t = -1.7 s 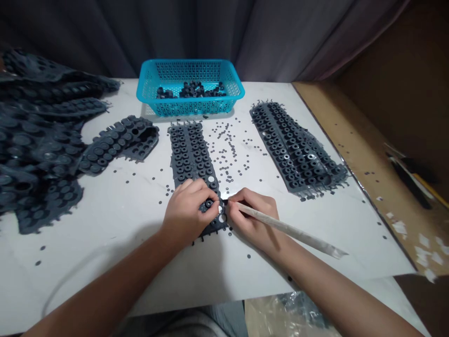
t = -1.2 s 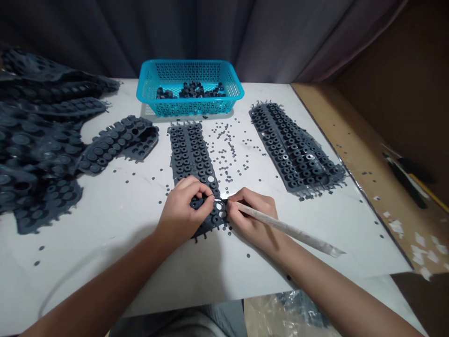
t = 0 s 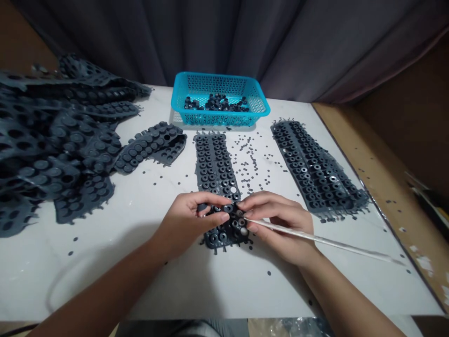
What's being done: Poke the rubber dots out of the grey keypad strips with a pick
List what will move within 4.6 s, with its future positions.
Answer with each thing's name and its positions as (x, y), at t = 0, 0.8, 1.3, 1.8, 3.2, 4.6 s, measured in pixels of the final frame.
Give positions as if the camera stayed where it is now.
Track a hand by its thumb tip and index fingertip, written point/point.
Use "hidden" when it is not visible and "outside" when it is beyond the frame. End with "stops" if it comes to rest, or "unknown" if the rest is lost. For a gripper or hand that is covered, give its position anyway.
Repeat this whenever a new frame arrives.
white-handled pick: (317, 240) (313, 245) (316, 257) (308, 240) (321, 207) (395, 270)
handful of small dark rubber buttons: (209, 209) (209, 209) (209, 208) (207, 209) (208, 205) (221, 214)
left hand: (227, 213)/(226, 205) (226, 211)/(227, 202) (226, 210)/(226, 202) (225, 209)/(227, 202) (229, 208)/(227, 197) (244, 212)/(243, 212)
right hand: (247, 222)/(246, 221) (245, 224)/(244, 222) (244, 223)/(242, 221) (244, 223)/(241, 219) (271, 186)/(268, 185) (270, 227)/(278, 232)

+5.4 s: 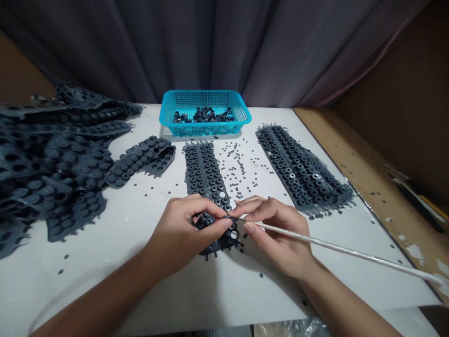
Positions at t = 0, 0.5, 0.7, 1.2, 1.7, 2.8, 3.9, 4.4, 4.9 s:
white-handled pick: (337, 248) (336, 266) (328, 254) (329, 241) (315, 228) (326, 276) (332, 277) (321, 279) (308, 274)
left hand: (227, 217)/(225, 223) (227, 220)/(229, 225) (227, 221)/(227, 224) (225, 222)/(229, 215) (225, 223)/(230, 214) (221, 219)/(228, 218) (219, 217)/(223, 216) stops
right hand: (245, 225)/(251, 228) (243, 218)/(247, 222) (244, 216)/(248, 219) (248, 208)/(255, 213) (256, 215)/(261, 215) (246, 231)/(247, 241) (243, 232)/(247, 239) (243, 231)/(245, 241) (244, 226)/(245, 231)

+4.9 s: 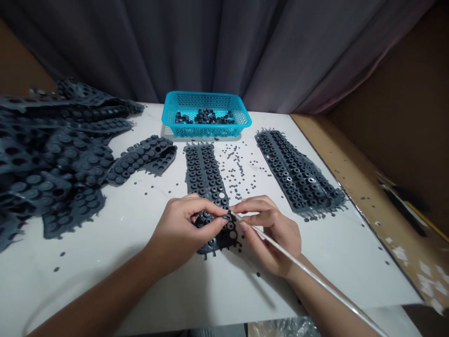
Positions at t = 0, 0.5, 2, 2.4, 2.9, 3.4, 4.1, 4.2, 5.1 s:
white-handled pick: (305, 270) (327, 260) (312, 271) (314, 267) (304, 220) (295, 219) (291, 250) (290, 250) (288, 256)
handful of small dark rubber buttons: (203, 219) (203, 216) (202, 215) (197, 201) hidden hidden hidden hidden hidden
left hand: (218, 216)/(223, 216) (225, 217)/(227, 212) (226, 214)/(228, 213) (218, 195)/(220, 191) (195, 94)/(197, 101) (221, 236)/(225, 227) (223, 239)/(230, 232) (224, 239)/(230, 233) (222, 235)/(223, 238)
right hand: (244, 225)/(246, 229) (244, 226)/(250, 232) (242, 227)/(243, 233) (246, 220)/(250, 226) (257, 190)/(259, 195) (243, 213)/(248, 216) (250, 227)/(252, 252) stops

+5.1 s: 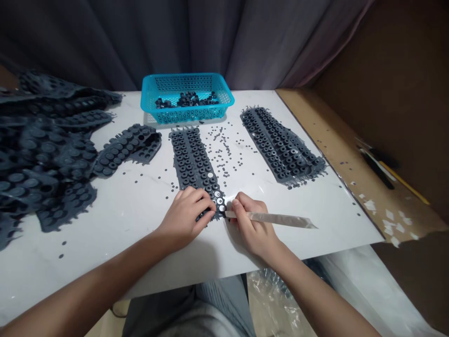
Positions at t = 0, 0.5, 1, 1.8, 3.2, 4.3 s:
white-handled pick: (271, 218) (270, 218) (271, 215) (257, 220) (254, 189) (254, 189)
right hand: (235, 199)/(239, 219) (235, 198)/(238, 219) (232, 199)/(238, 220) (226, 201)/(233, 215) (264, 166)/(255, 161) (399, 190)/(409, 192)

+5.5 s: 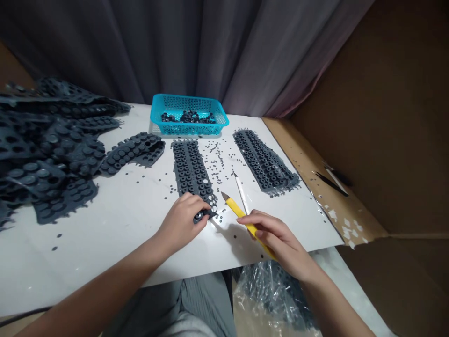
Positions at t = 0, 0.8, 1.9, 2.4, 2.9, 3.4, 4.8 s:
yellow-handled pick: (249, 226) (252, 206) (248, 212) stops
right hand: (257, 229)/(238, 226) (242, 188)/(241, 210) (216, 202)/(224, 212) (218, 203)/(227, 213) (219, 203)/(227, 213) (220, 203)/(228, 213) (222, 205)/(230, 214)

